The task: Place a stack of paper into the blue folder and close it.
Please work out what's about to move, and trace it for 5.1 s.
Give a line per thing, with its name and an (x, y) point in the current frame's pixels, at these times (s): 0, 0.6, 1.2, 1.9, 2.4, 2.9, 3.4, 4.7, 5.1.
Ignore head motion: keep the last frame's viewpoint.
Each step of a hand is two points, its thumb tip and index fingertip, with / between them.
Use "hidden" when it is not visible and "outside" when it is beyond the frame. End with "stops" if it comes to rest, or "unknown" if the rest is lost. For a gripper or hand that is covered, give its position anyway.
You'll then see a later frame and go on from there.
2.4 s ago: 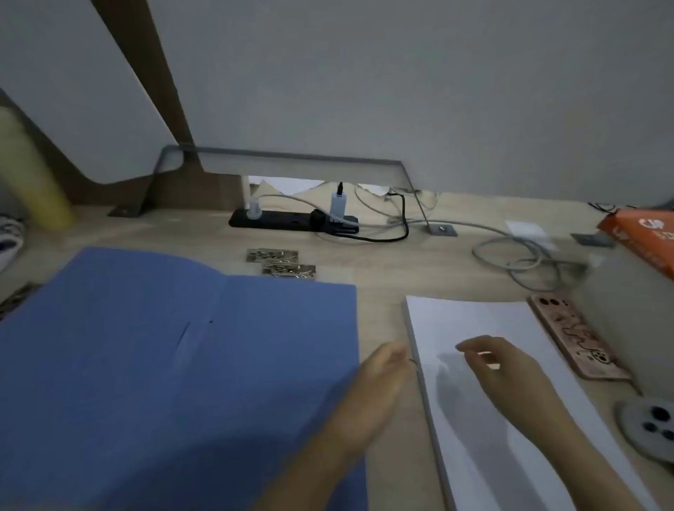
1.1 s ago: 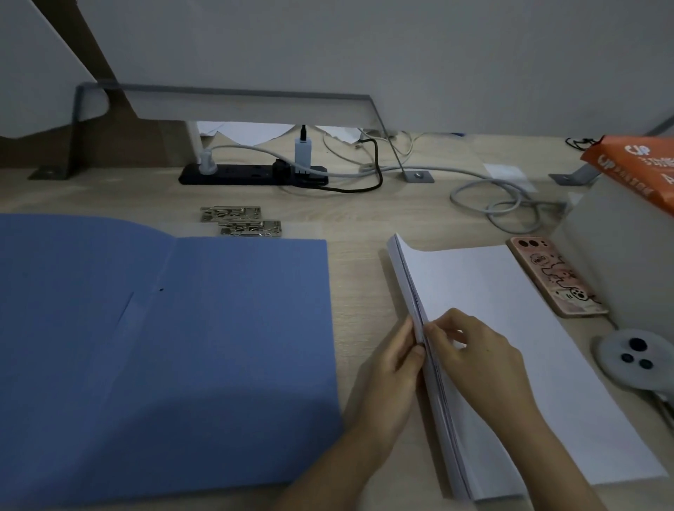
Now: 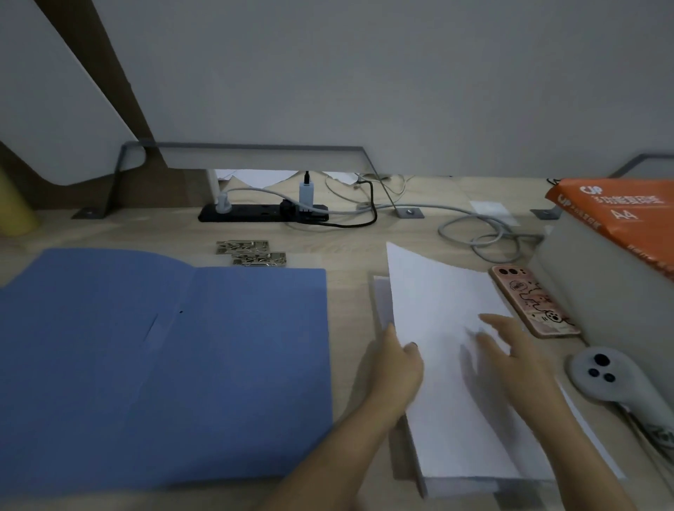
blue folder: (163, 363) (163, 363) (107, 374) (106, 321) (155, 298) (260, 366) (266, 363) (277, 364) (278, 368)
thin stack of white paper: (469, 363) (280, 363) (220, 374) (221, 369) (220, 371) hidden hidden hidden hidden
left hand: (408, 338)/(409, 322) (207, 327)/(217, 314) (16, 481)/outside (96, 448)/(91, 456) (103, 456)/(119, 416) (141, 438)/(154, 404) (153, 386)/(172, 394) (176, 373)/(175, 380) (144, 365)/(153, 391)
right hand: (476, 333)/(473, 315) (361, 367)/(351, 345) (291, 366)/(289, 349) (294, 369)/(282, 364) unknown

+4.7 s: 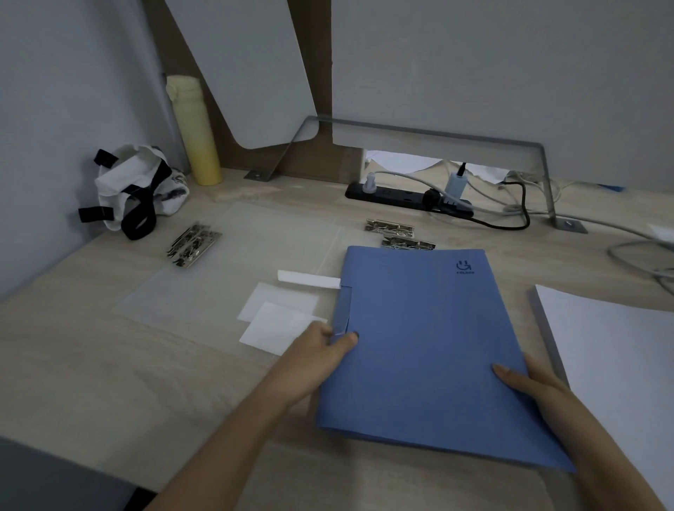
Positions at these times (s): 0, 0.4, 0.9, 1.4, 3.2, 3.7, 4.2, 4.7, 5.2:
blue folder: (427, 348) (427, 352) (427, 357) (436, 339) hidden hidden hidden (425, 344) (412, 321)
transparent folder with metal clips: (274, 300) (274, 300) (274, 300) (274, 300) (274, 300) (294, 298) (310, 295) (324, 293) (314, 304)
transparent folder with metal clips: (279, 227) (279, 227) (279, 227) (279, 227) (279, 227) (302, 231) (313, 233) (319, 234) (312, 233)
left hand: (358, 329)/(348, 336) (325, 315)/(331, 340) (346, 314)/(355, 331) (341, 285)/(300, 259) unknown
right hand: (491, 364)/(481, 348) (490, 368)/(477, 354) (492, 373)/(478, 352) (500, 373)/(495, 340) unknown

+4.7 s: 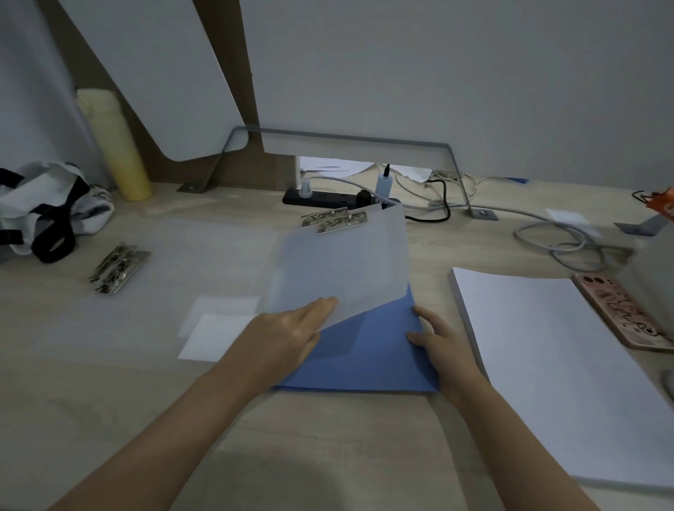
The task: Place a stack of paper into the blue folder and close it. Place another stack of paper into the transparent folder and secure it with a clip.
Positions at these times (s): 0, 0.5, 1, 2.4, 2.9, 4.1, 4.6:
blue folder: (358, 332) (345, 312) (415, 350) stops
thin stack of white paper: hidden hidden hidden (594, 360) (594, 358) (466, 332) (345, 332)
transparent folder with metal clips: (258, 295) (252, 308) (239, 310) stops
transparent folder with metal clips: (258, 240) (252, 240) (243, 238) stops
left hand: (314, 327)/(331, 297) (309, 395)/(346, 344) (375, 399)/(361, 351) (507, 346)/(507, 332) (508, 348)/(496, 331) (398, 297)/(404, 287) (293, 281)/(294, 258)
right hand: (407, 330)/(407, 305) (411, 331)/(400, 309) (459, 327)/(449, 319) (521, 337)/(509, 334) (524, 345)/(524, 359) (520, 296)/(521, 287) (395, 318)/(390, 322)

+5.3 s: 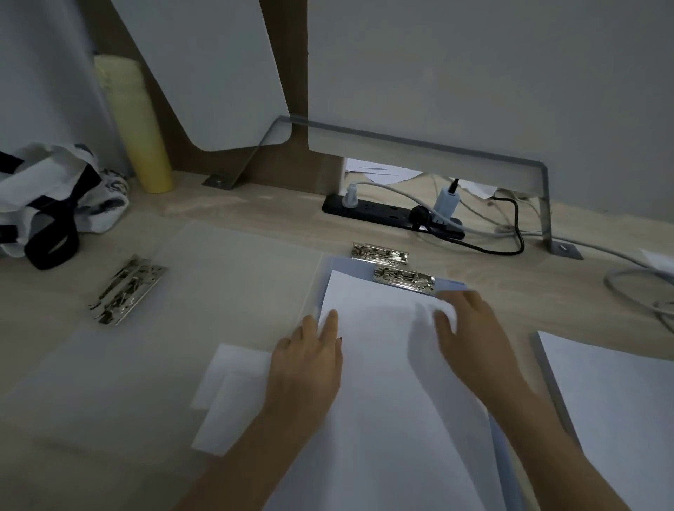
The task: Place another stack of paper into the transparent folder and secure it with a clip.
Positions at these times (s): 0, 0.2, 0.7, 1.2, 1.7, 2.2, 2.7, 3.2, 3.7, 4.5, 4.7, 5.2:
thin stack of white paper: (384, 390) (385, 387) (382, 381) (386, 381) (399, 403) (399, 402) (400, 398) (400, 388) (394, 379) stops
left hand: (337, 345)/(328, 328) (331, 336)/(325, 319) (332, 339)/(326, 318) (333, 337)/(326, 318) (334, 340)/(324, 323) (326, 348)/(324, 324) (321, 329)/(325, 301) (322, 322)/(322, 300) (322, 317)/(321, 301) (322, 324)/(316, 308) (317, 347)/(338, 307) (382, 355)/(346, 290)
right hand: (439, 313)/(438, 296) (392, 285)/(386, 262) (386, 283)/(381, 269) (452, 270)/(460, 255) (495, 365)/(495, 372) (475, 372)/(475, 385) (476, 361)/(465, 366) (482, 366)/(475, 366) (478, 354)/(474, 344) (472, 354)/(471, 344) (469, 358)/(462, 336) (467, 310)/(456, 304)

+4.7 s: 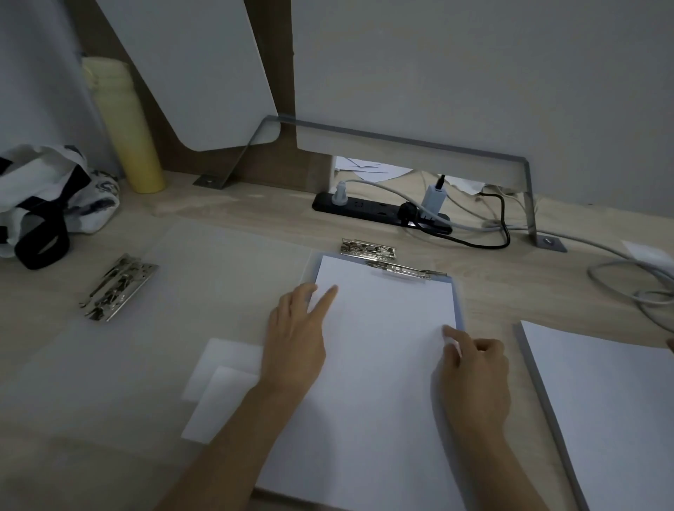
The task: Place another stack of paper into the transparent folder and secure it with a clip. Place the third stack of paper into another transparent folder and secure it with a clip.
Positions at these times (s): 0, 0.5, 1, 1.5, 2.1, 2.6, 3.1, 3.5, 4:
thin stack of white paper: (379, 369) (380, 368) (380, 361) (378, 357) (375, 358) (400, 386) stops
left hand: (307, 340)/(327, 301) (368, 344)/(335, 284) (360, 330)/(329, 307) (360, 329)/(328, 308) (360, 330)/(330, 310) (375, 332)/(359, 298) (589, 453)/(598, 455) (601, 441)/(604, 417) (613, 450)/(623, 415)
right hand: (454, 347)/(448, 327) (452, 301)/(442, 296) (416, 256)/(405, 240) (372, 266)/(367, 249) (366, 273)/(367, 253) (495, 350)/(479, 338) (605, 455)/(584, 431) (610, 427)/(597, 418) (624, 430)/(595, 421)

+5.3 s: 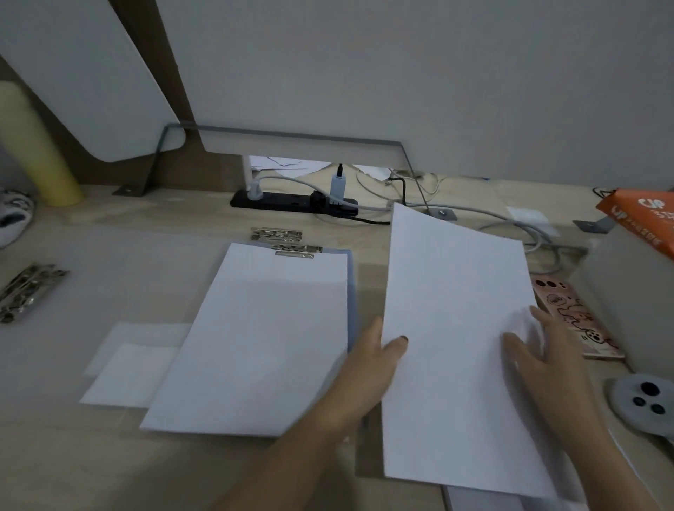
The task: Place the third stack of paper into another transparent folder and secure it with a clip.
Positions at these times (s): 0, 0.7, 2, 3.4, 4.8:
thin stack of white paper: (463, 358) (210, 323) (147, 347) (137, 344) (126, 345)
transparent folder with metal clips: (163, 327) (163, 327) (24, 421) (31, 433) outside
left hand: (405, 333)/(414, 320) (29, 300)/(30, 284) outside/(8, 352) (17, 296)/(33, 295) outside/(7, 299)
right hand: (503, 331)/(520, 302) (255, 297)/(249, 285) (190, 307)/(180, 305) (183, 309)/(171, 308) (167, 311)/(169, 305)

